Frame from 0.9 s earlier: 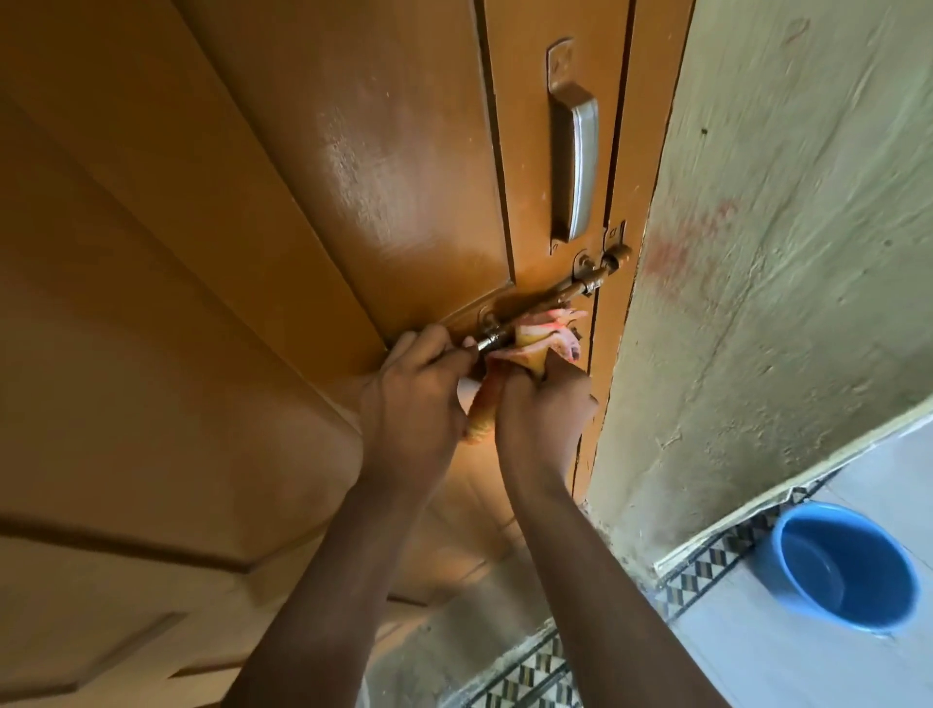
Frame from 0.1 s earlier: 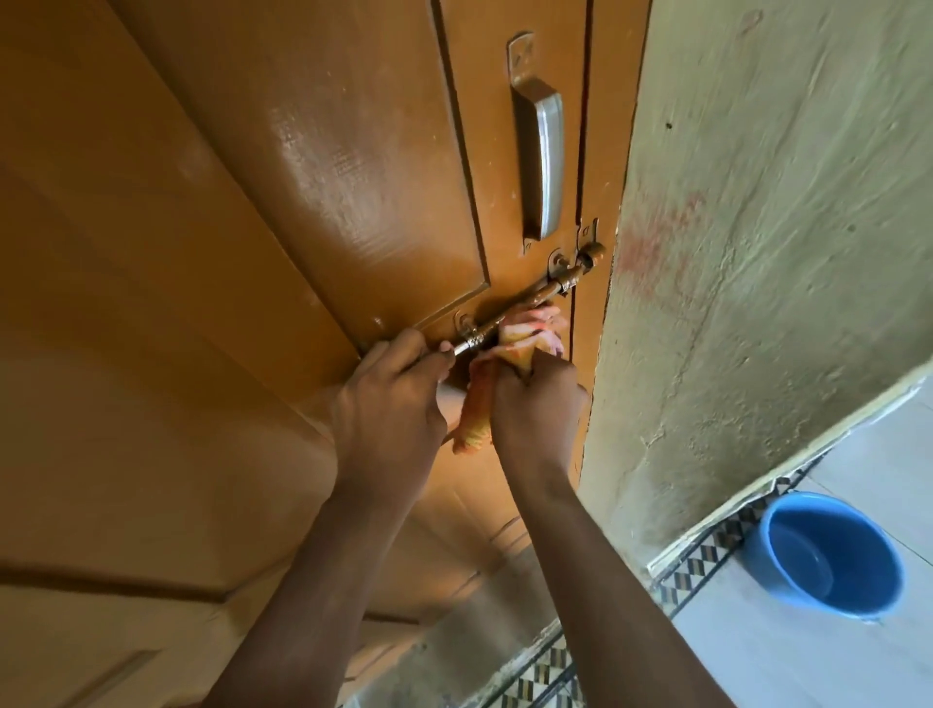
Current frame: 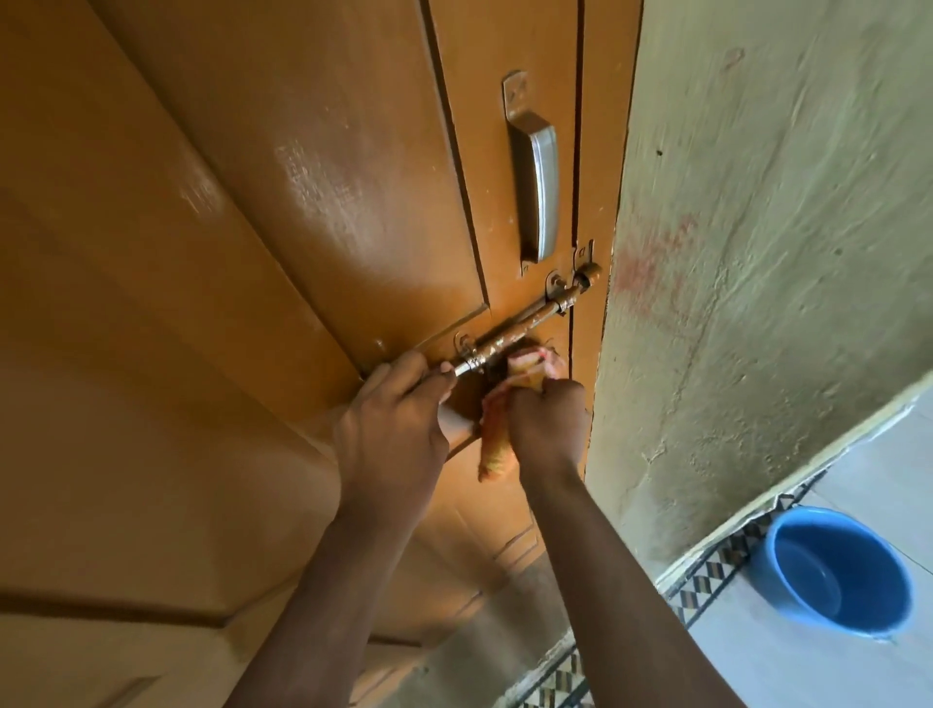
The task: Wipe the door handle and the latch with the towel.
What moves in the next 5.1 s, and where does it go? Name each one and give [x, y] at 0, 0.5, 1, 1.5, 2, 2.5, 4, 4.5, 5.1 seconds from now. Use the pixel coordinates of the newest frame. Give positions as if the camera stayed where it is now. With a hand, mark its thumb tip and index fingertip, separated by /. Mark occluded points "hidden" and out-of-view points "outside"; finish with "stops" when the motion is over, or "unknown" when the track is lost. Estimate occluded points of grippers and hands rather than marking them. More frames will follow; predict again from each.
orange patterned towel: [509, 400] [511, 412] [495, 392] [519, 372] [516, 373] [552, 305] [531, 338] [517, 371] [504, 419]
left hand: [432, 387]/[444, 373] [436, 379]/[443, 370] [436, 376]/[442, 371] [438, 387]/[442, 381] [432, 401]/[441, 377] [424, 398]/[441, 375] [424, 425]/[441, 379] [432, 391]/[443, 376] [434, 377]/[445, 374]
right hand: [526, 395]/[514, 393] [532, 395]/[526, 389] [518, 383]/[500, 386] [533, 367]/[510, 368] [538, 358]/[521, 370] [547, 314]/[576, 284] [541, 365]/[550, 307] [532, 379]/[539, 342] [535, 404]/[515, 400]

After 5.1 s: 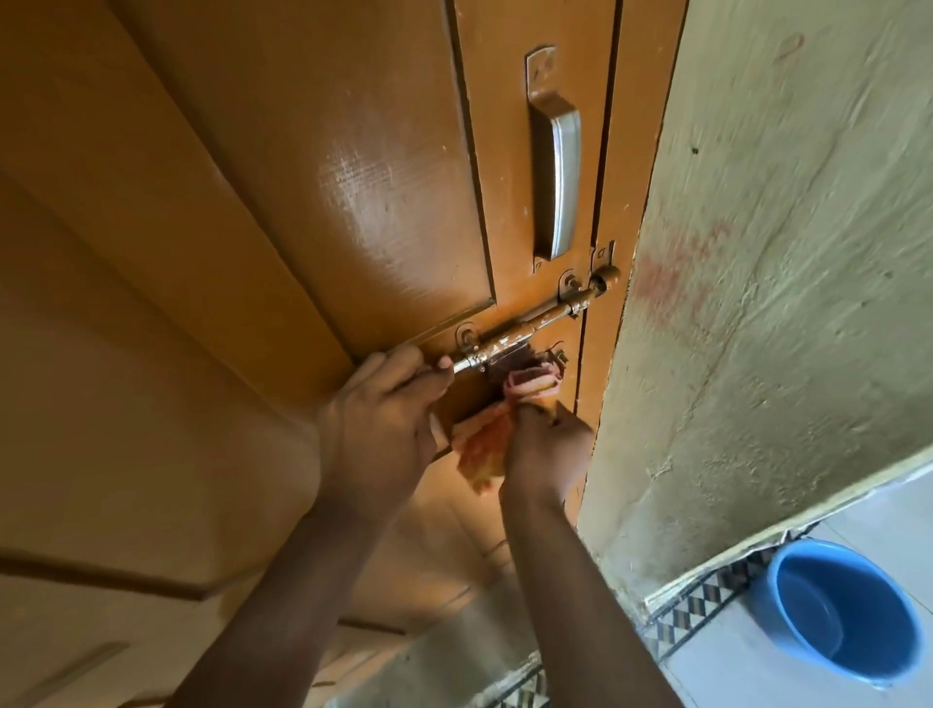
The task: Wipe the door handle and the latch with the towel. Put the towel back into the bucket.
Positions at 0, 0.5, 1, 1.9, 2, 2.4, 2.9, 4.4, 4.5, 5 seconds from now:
orange patterned towel: [503, 423] [491, 402] [500, 448] outside outside outside outside outside outside outside
left hand: [432, 373]/[443, 371] [431, 374]/[442, 370] [425, 404]/[450, 369] outside/[598, 707] outside/[594, 701] outside outside outside outside outside
right hand: [536, 411]/[516, 405] [514, 400]/[489, 392] [531, 419]/[517, 429] outside outside outside outside outside outside outside

